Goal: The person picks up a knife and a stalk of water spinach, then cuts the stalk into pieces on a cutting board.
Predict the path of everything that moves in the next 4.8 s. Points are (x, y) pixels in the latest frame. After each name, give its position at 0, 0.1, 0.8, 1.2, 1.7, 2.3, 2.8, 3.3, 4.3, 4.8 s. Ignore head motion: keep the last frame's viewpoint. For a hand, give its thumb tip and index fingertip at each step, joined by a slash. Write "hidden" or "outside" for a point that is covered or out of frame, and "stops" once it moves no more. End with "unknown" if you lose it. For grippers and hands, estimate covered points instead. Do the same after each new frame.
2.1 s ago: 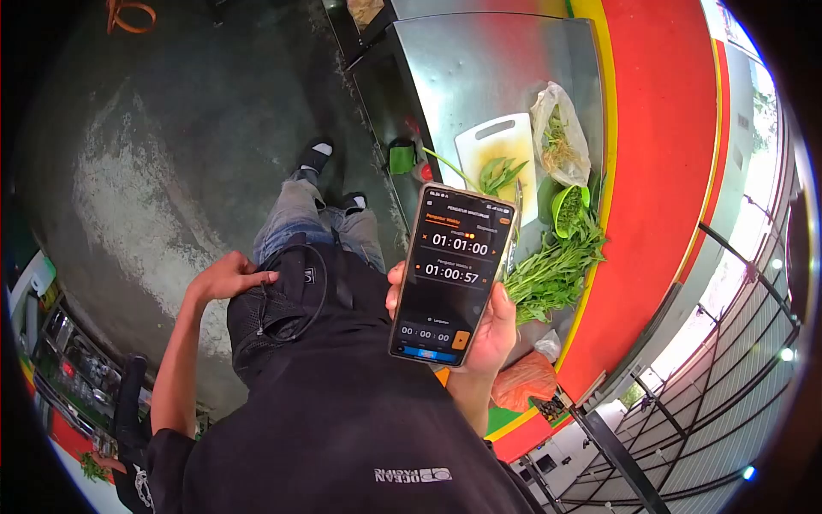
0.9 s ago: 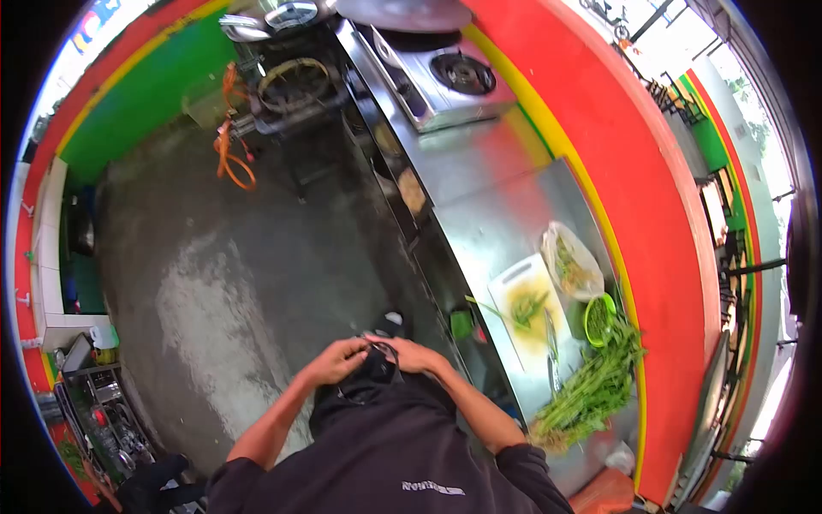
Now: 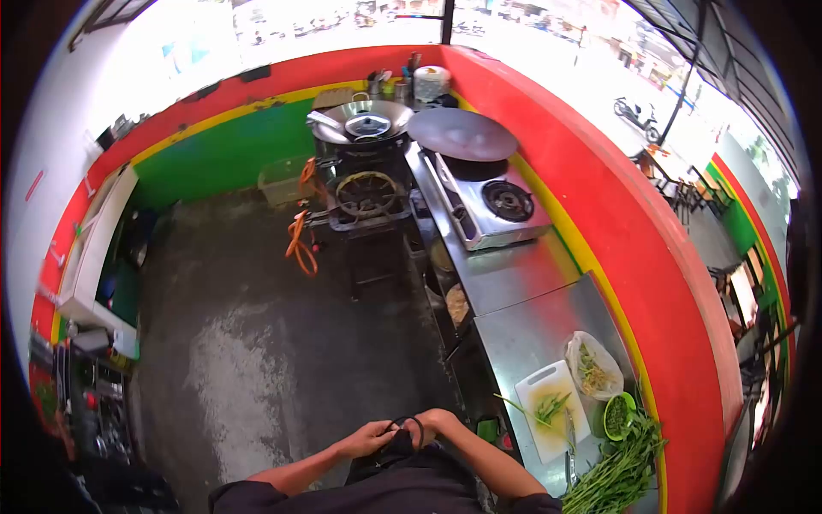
left hand: (395, 431)/(400, 433) (381, 439)/(386, 440) (377, 482)/(382, 480) (391, 478)/(401, 482) (401, 507)/(408, 508) (406, 497)/(410, 494) (406, 492)/(409, 490) (406, 492)/(409, 489) (405, 497)/(405, 493) (393, 449)/(392, 442)
right hand: (417, 445)/(413, 441) (406, 448)/(402, 444) (397, 472)/(392, 469) (408, 489)/(402, 479) (408, 500)/(407, 490) (416, 512)/(408, 502) (412, 505)/(410, 497) (411, 496)/(410, 491) (414, 501)/(410, 498) (439, 466)/(427, 462)

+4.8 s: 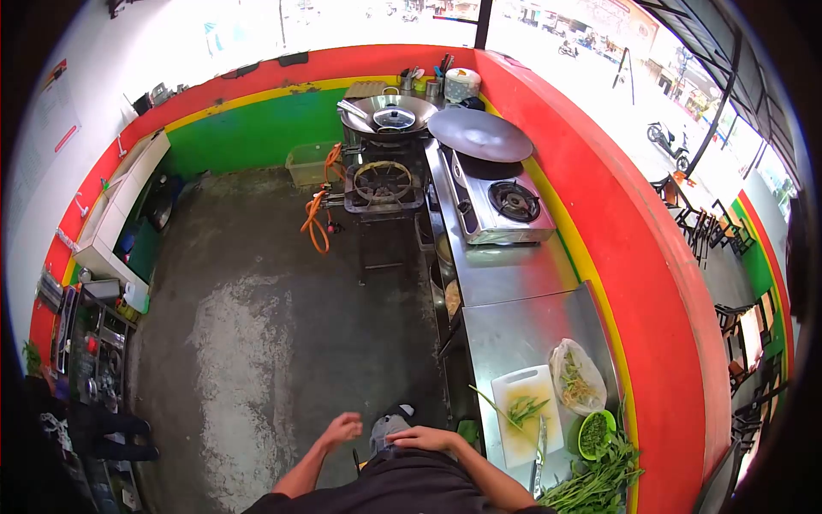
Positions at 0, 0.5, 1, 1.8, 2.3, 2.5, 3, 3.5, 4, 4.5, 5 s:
steel kitchen knife: (539, 456) (539, 456) (539, 456) (539, 456) (542, 452) (542, 451) (541, 451) (530, 465) (540, 485) (539, 487) (589, 486)
single water spinach stalk: (501, 412) (501, 412) (501, 412) (501, 412) (506, 419) (505, 421) (524, 440) (544, 445) (570, 458) (592, 433) (587, 430)
left hand: (359, 420)/(361, 413) (489, 417)/(496, 415) (516, 417)/(523, 415) (509, 418)/(522, 407) (482, 402)/(491, 395) (481, 402)/(487, 397) (490, 437)/(496, 434) (528, 466)/(542, 464) (579, 461)/(588, 457) (601, 451)/(609, 453) (598, 455)/(608, 456)
right hand: (395, 441)/(387, 436) (485, 454)/(489, 442) (502, 482)/(505, 477) (530, 470)/(541, 470) (525, 476)/(546, 474) (530, 475)/(546, 471) (523, 472)/(532, 473) (518, 479)/(518, 483) (522, 501)/(516, 502) (524, 505)/(523, 500) outside/(566, 507)

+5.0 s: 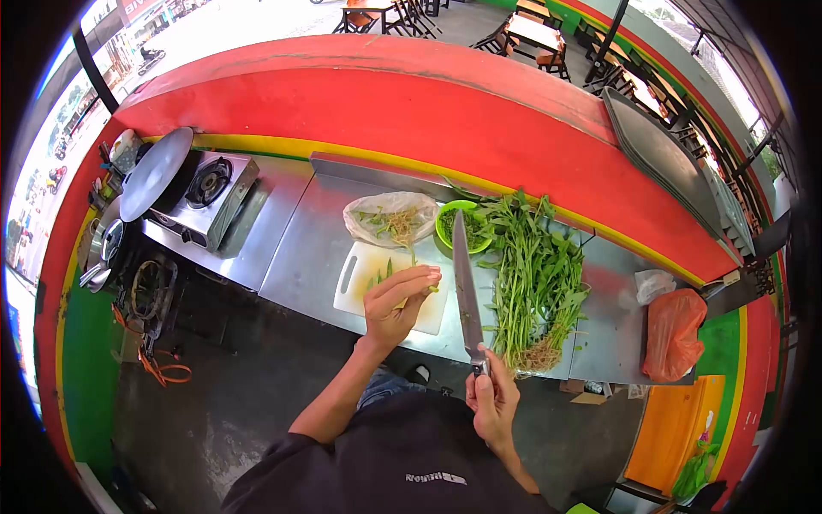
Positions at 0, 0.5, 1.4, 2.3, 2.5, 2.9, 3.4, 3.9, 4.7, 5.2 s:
steel kitchen knife: (469, 306) (449, 311) (440, 297) (430, 302) (421, 279) (409, 247) (392, 229) (383, 235) (392, 236) (400, 233)
single water spinach stalk: (414, 260) (409, 264) (355, 309) (358, 302) (353, 278) (343, 236) (323, 235) (319, 234) (327, 220) (335, 218)
left hand: (428, 281)/(434, 272) (423, 283)/(429, 279) (417, 323)/(439, 298) (403, 314)/(425, 281) (393, 289)/(418, 258) (382, 252)/(406, 223) (377, 253)/(393, 220) (370, 247)/(384, 213) (368, 244)/(391, 220) (381, 243)/(403, 216)
right hand: (480, 372)/(477, 344) (463, 379)/(465, 349) (456, 329)/(446, 330) (443, 325)/(439, 329) (435, 302)/(429, 305) (418, 262)/(410, 263) (401, 248)/(395, 255) (395, 253)/(388, 259) (396, 259)/(397, 241) (407, 270)/(411, 253)

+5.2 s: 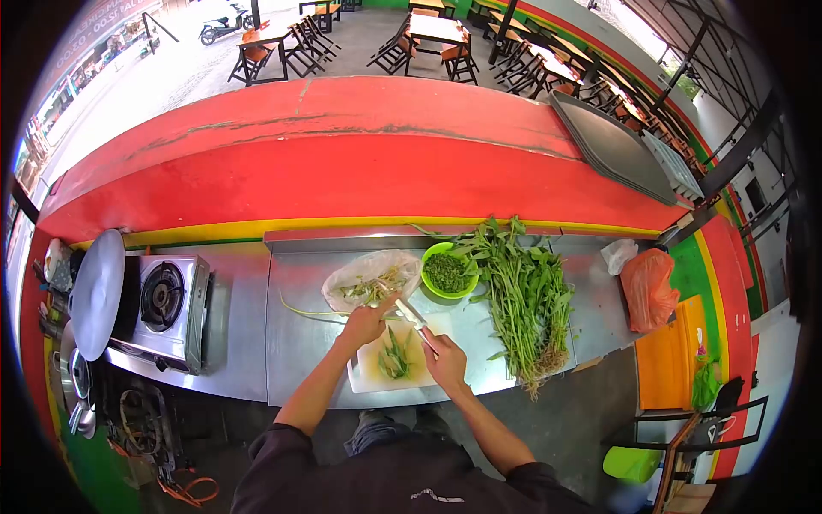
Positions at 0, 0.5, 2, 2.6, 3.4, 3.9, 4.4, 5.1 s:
steel kitchen knife: (408, 312) (459, 312) (459, 311) (460, 342) (423, 355) (420, 365) (426, 363) (417, 357)
single water spinach stalk: (334, 316) (383, 299) (381, 314) (354, 344) (393, 351) (394, 352) (398, 347) (404, 351)
left hand: (381, 319)/(397, 287) (426, 311)/(451, 285) (430, 312)/(454, 290) (404, 325)/(406, 318) (399, 349)/(402, 339) (404, 358)/(406, 349) (412, 361)/(416, 355) (412, 349)/(416, 342)
right hand: (425, 343)/(424, 326) (469, 343)/(472, 326) (471, 336)/(472, 319) (469, 371)/(459, 372) (439, 419)/(438, 395) (434, 433)/(442, 407) (433, 431)/(443, 406) (429, 425)/(442, 398)

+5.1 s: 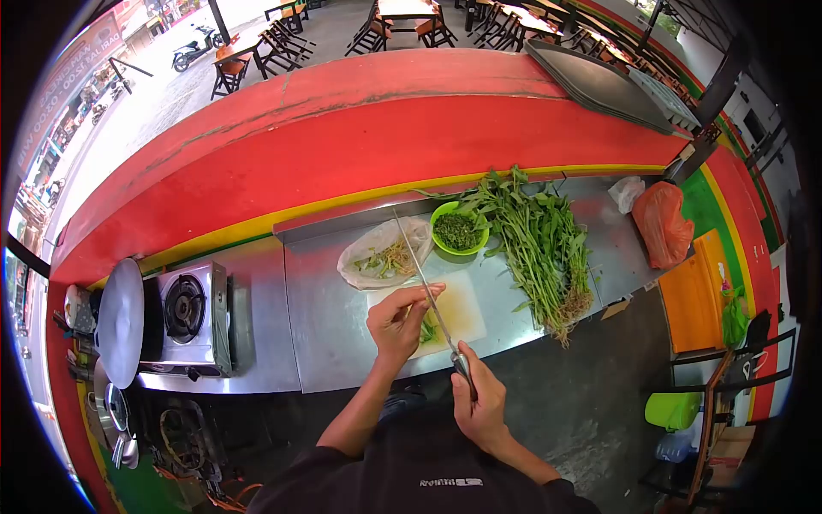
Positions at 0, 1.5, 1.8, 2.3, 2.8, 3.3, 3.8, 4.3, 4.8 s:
left hand: (426, 296)/(429, 288) (435, 284)/(436, 274) (438, 285)/(440, 276) (431, 280)/(431, 269) (435, 284)/(438, 275) (434, 284)/(438, 274) (435, 285)/(435, 274) (427, 286)/(431, 276) (427, 279)/(426, 270)
right hand: (454, 371)/(463, 339) (464, 357)/(470, 328) (462, 351)/(468, 324) (457, 348)/(463, 320) (459, 348)/(464, 323) (461, 348)/(467, 322) (466, 351)/(470, 325) (457, 348)/(462, 322) (453, 347)/(458, 323)

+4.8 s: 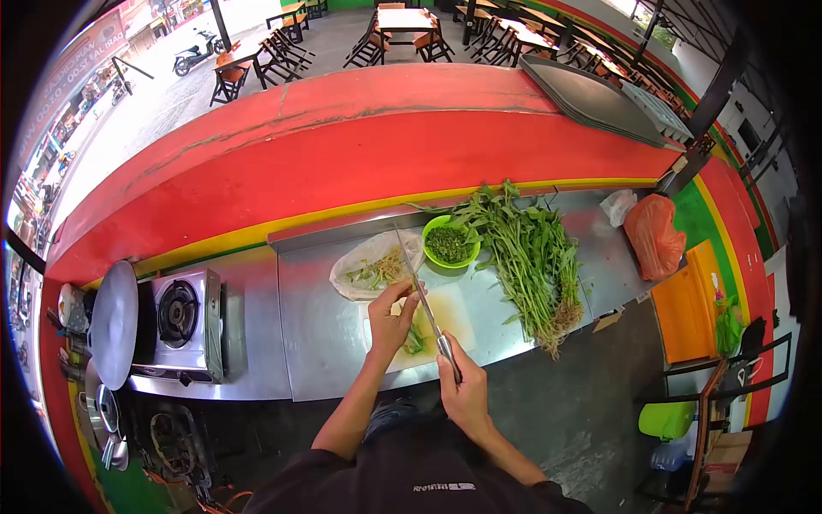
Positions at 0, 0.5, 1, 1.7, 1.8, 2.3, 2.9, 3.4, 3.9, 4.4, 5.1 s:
single water spinach stalk: (412, 294) (414, 293) (414, 292) (410, 283) (410, 282) (407, 275) stops
left hand: (417, 290)/(416, 281) (417, 291)/(414, 281) (418, 293)/(416, 284) (410, 285)/(410, 278) (409, 283)/(410, 278) (405, 280)/(404, 273) (403, 282)/(400, 272) (412, 290)/(410, 280) (412, 290)/(410, 279) (409, 289)/(406, 277) (409, 294)/(407, 284)

